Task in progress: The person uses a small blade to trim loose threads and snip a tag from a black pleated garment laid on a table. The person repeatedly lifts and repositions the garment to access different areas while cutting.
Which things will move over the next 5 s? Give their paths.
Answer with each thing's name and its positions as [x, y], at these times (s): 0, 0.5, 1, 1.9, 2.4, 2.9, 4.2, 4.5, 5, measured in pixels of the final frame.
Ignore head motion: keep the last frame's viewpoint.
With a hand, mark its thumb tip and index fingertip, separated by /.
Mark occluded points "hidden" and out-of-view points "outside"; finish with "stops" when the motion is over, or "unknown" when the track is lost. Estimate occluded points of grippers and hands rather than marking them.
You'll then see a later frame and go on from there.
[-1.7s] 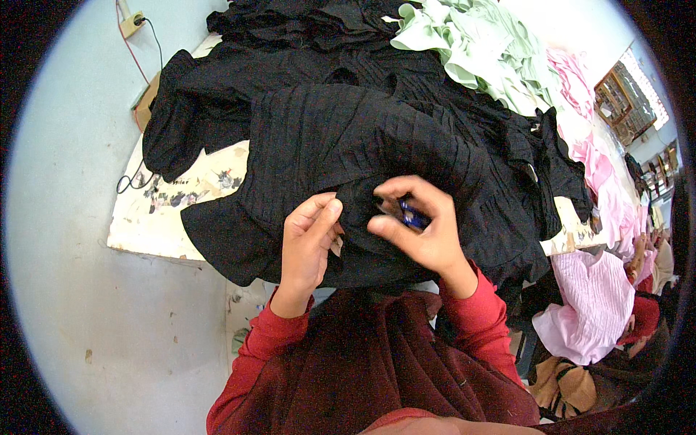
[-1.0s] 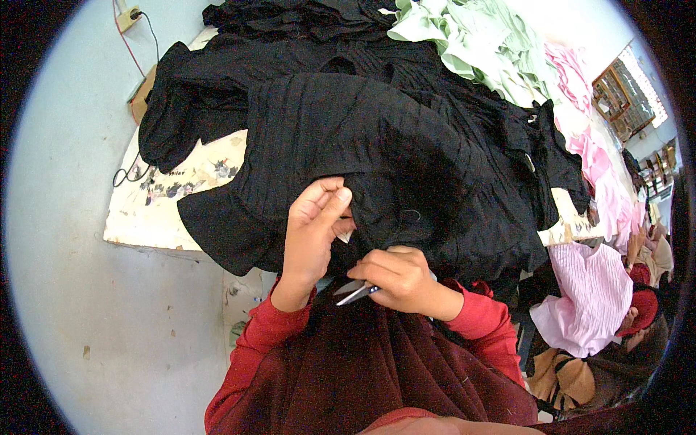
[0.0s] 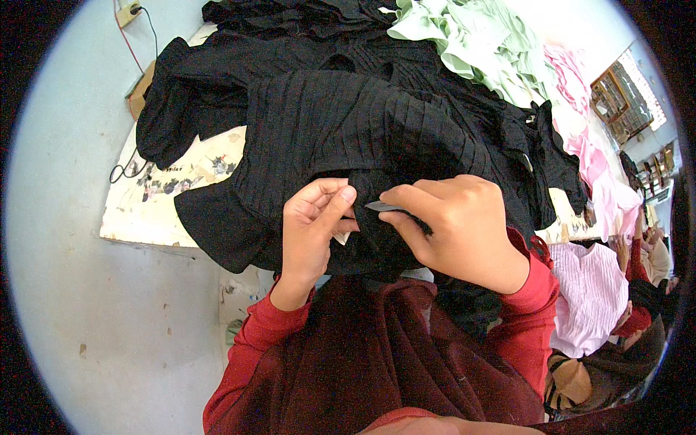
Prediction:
blue-handled thread snips: [394, 210] [387, 226] [400, 217] [407, 265] [479, 182] [403, 122] [391, 146] [387, 138] [436, 126]
black pleated garment: [346, 165] [347, 165] [347, 165] [361, 171] [375, 175] [369, 158] [355, 158] [356, 158] [356, 147]
left hand: [346, 190]/[351, 183] [348, 188]/[353, 180] [347, 188]/[353, 181] [334, 183]/[341, 173] [319, 197]/[328, 181] [354, 110]/[354, 112] [356, 159]/[346, 169] [365, 176]/[353, 167] [327, 119]/[317, 113]
right hand: [393, 221]/[403, 208] [400, 237]/[394, 217] [406, 226]/[403, 205] [395, 245]/[390, 231] [435, 173]/[431, 160] [366, 127]/[366, 116] [361, 167]/[360, 162] [364, 162]/[364, 162] [390, 156]/[408, 78]

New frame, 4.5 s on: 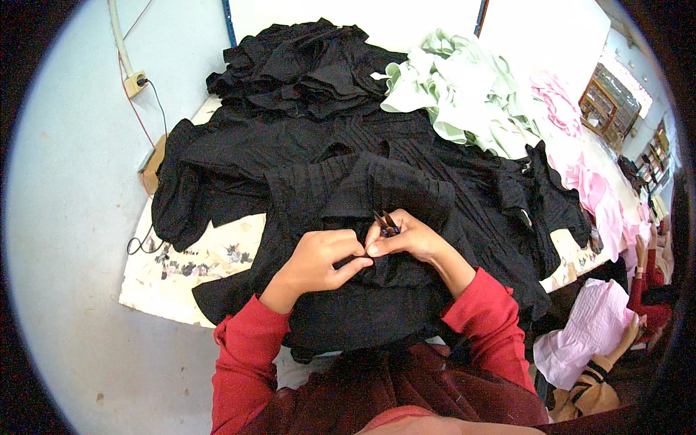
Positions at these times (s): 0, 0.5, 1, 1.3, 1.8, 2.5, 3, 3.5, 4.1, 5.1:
blue-handled thread snips: [386, 225] [429, 215] hidden hidden hidden [347, 119] [346, 100] [379, 205] [376, 212] [405, 168]
black pleated garment: [359, 248] [357, 242] [379, 238] [494, 255] [570, 339] hidden hidden hidden hidden hidden
black pleated garment: [364, 138] [364, 138] [364, 138] [364, 138] [364, 138] [364, 138] [316, 184] [338, 206] [346, 204] [362, 216]
left hand: [368, 264]/[357, 257] [329, 215]/[319, 211] [356, 248]/[355, 219] [341, 224]/[345, 217] [379, 235]/[379, 229] [360, 230]/[359, 228] [360, 231]/[358, 229] [337, 202]/[330, 195] [336, 208]/[330, 196] [237, 182]/[231, 176]
right hand: [367, 251]/[367, 250] [389, 249]/[399, 169] [428, 232]/[433, 207] [608, 261]/[612, 250] [612, 302]/[624, 287] [348, 123]/[344, 113] [347, 102]/[343, 97] [377, 204]/[367, 201] [375, 215]/[363, 206] [397, 171]/[411, 149]

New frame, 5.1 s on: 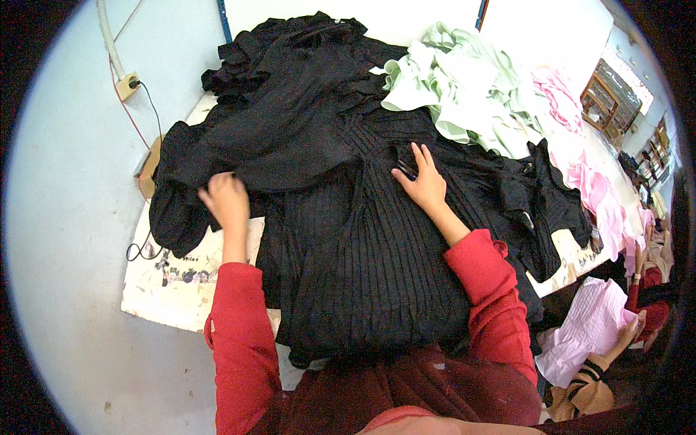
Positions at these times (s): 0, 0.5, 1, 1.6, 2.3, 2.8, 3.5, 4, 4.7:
blue-handled thread snips: [406, 167] [454, 142] [425, 133] [453, 222] [433, 319] [446, 241] [401, 249] [414, 250] [396, 260]
black pleated garment: [364, 228] [367, 227] [351, 227] [355, 242] [349, 248] [358, 243] [350, 239] [346, 238] [346, 246]
left hand: [234, 183]/[229, 176] [308, 197]/[279, 166] [241, 168]/[219, 153] [274, 211]/[256, 184] [223, 219]/[221, 191] [382, 252]/[379, 245] [376, 240]/[374, 242] [374, 255]/[365, 240] [368, 252]/[365, 254]
right hand: [398, 170]/[412, 148] [445, 130]/[456, 121] [407, 139]/[411, 120] [435, 218]/[435, 204] [413, 326]/[405, 300] [423, 249]/[423, 236] [387, 258]/[391, 246] [398, 257]/[400, 244] [383, 267]/[388, 256]

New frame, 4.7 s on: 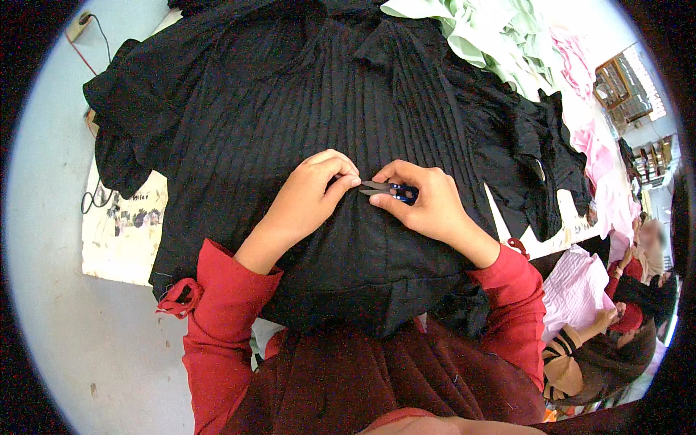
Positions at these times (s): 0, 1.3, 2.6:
blue-handled thread snips: [389, 190] [413, 183] [368, 192]
left hand: [355, 177]/[350, 179] [190, 121]/[158, 101] [325, 190]/[321, 188]
right hand: [373, 198]/[380, 184] [391, 191]/[398, 174] [354, 200]/[361, 187]

